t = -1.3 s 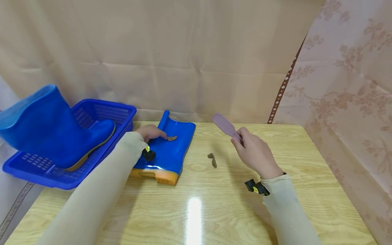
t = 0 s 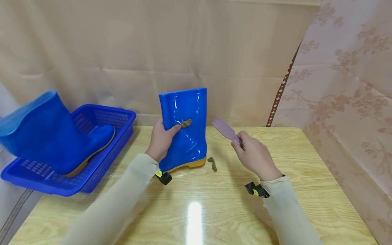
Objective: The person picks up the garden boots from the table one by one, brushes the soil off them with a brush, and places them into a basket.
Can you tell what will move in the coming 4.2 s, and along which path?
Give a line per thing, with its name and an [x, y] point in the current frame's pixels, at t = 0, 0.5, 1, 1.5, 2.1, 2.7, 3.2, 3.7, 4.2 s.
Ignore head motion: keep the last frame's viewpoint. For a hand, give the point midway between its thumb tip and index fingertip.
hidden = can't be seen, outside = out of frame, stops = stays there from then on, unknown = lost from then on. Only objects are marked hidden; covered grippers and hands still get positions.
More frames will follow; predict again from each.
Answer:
blue rubber boot: [185, 131] [193, 129] [194, 130] stops
mauve plastic brush: [228, 131] [227, 126] [227, 125] [219, 126] [211, 123] [212, 126] [204, 132] [206, 131] [207, 130]
small brown soil clump: [186, 123] [196, 124] [197, 124] [197, 125] [196, 126] [196, 126] [201, 124] hidden hidden
left hand: [176, 120] [185, 120] [183, 123] [182, 127] [181, 130] [181, 130] [183, 132] stops
right hand: [234, 143] [233, 138] [232, 138] [226, 136] [220, 130] [221, 136] [213, 140] [216, 140] [216, 138]

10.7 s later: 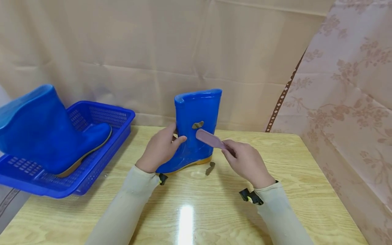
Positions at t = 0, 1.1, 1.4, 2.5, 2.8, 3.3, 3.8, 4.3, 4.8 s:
mauve plastic brush: [214, 140] [216, 138] [212, 137] [215, 139] [207, 144] [214, 144] [220, 149] [231, 154] [213, 133]
small brown soil clump: [198, 125] [199, 127] [198, 126] [198, 130] [197, 133] [202, 139] [207, 146] [212, 153] [215, 161]
right hand: [221, 148] [224, 142] [222, 142] [223, 143] [216, 148] [221, 148] [228, 152] [236, 155] [223, 140]

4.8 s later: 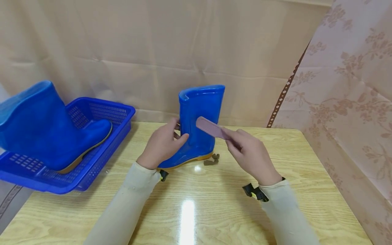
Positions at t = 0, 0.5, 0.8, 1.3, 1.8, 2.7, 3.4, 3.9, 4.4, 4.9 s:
blue rubber boot: [198, 127] [196, 127] [197, 127] [196, 127] [194, 126] [188, 130] [190, 132] [179, 135] [189, 134] [190, 134]
mauve plastic brush: [214, 129] [218, 135] [219, 136] [230, 120] [233, 118] [234, 122] [231, 126] [230, 126] [217, 138] [214, 142]
elongated brown soil clump: hidden hidden hidden hidden hidden hidden hidden [187, 142] [190, 141] [194, 139]
left hand: [186, 127] [185, 128] [185, 128] [183, 127] [178, 122] [171, 120] [174, 122] [175, 120] [177, 129] [193, 141]
right hand: [224, 136] [227, 140] [229, 147] [238, 139] [239, 137] [237, 141] [234, 144] [233, 146] [229, 151] [226, 152]

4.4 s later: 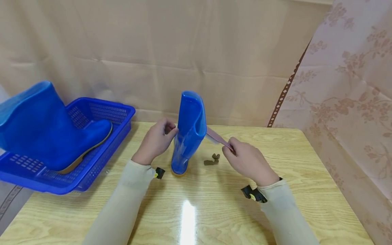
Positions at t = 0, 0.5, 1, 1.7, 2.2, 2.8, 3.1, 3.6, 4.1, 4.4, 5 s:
blue rubber boot: [189, 133] [190, 133] [191, 129] [192, 126] [186, 122] [193, 127] [188, 125] stops
mauve plastic brush: [217, 137] [214, 142] [215, 137] [214, 136] [213, 132] [213, 131] [209, 127] stops
elongated brown soil clump: [190, 141] [194, 139] [198, 137] [193, 128] [189, 123] [191, 127] [188, 125] [187, 128] [186, 127] [186, 126] [186, 123]
left hand: [177, 128] [193, 141] [190, 130] [181, 128] [173, 124] [180, 132] [178, 128] [178, 132] [177, 126] [176, 123] [172, 121]
right hand: [229, 151] [226, 152] [228, 149] [226, 147] [223, 144] [223, 141] [218, 137] [215, 136] stops

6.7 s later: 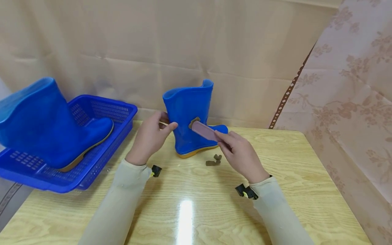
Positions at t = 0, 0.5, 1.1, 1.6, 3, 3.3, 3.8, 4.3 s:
mauve plastic brush: [208, 133] [205, 132] [207, 133] [210, 131] [219, 127] [206, 131] [221, 135] [222, 128]
left hand: [175, 122] [181, 124] [178, 123] [180, 124] [180, 124] [186, 125] [181, 122] [189, 131]
right hand: [217, 138] [214, 137] [217, 138] [219, 136] [230, 141] [218, 143] [228, 144] [230, 142]

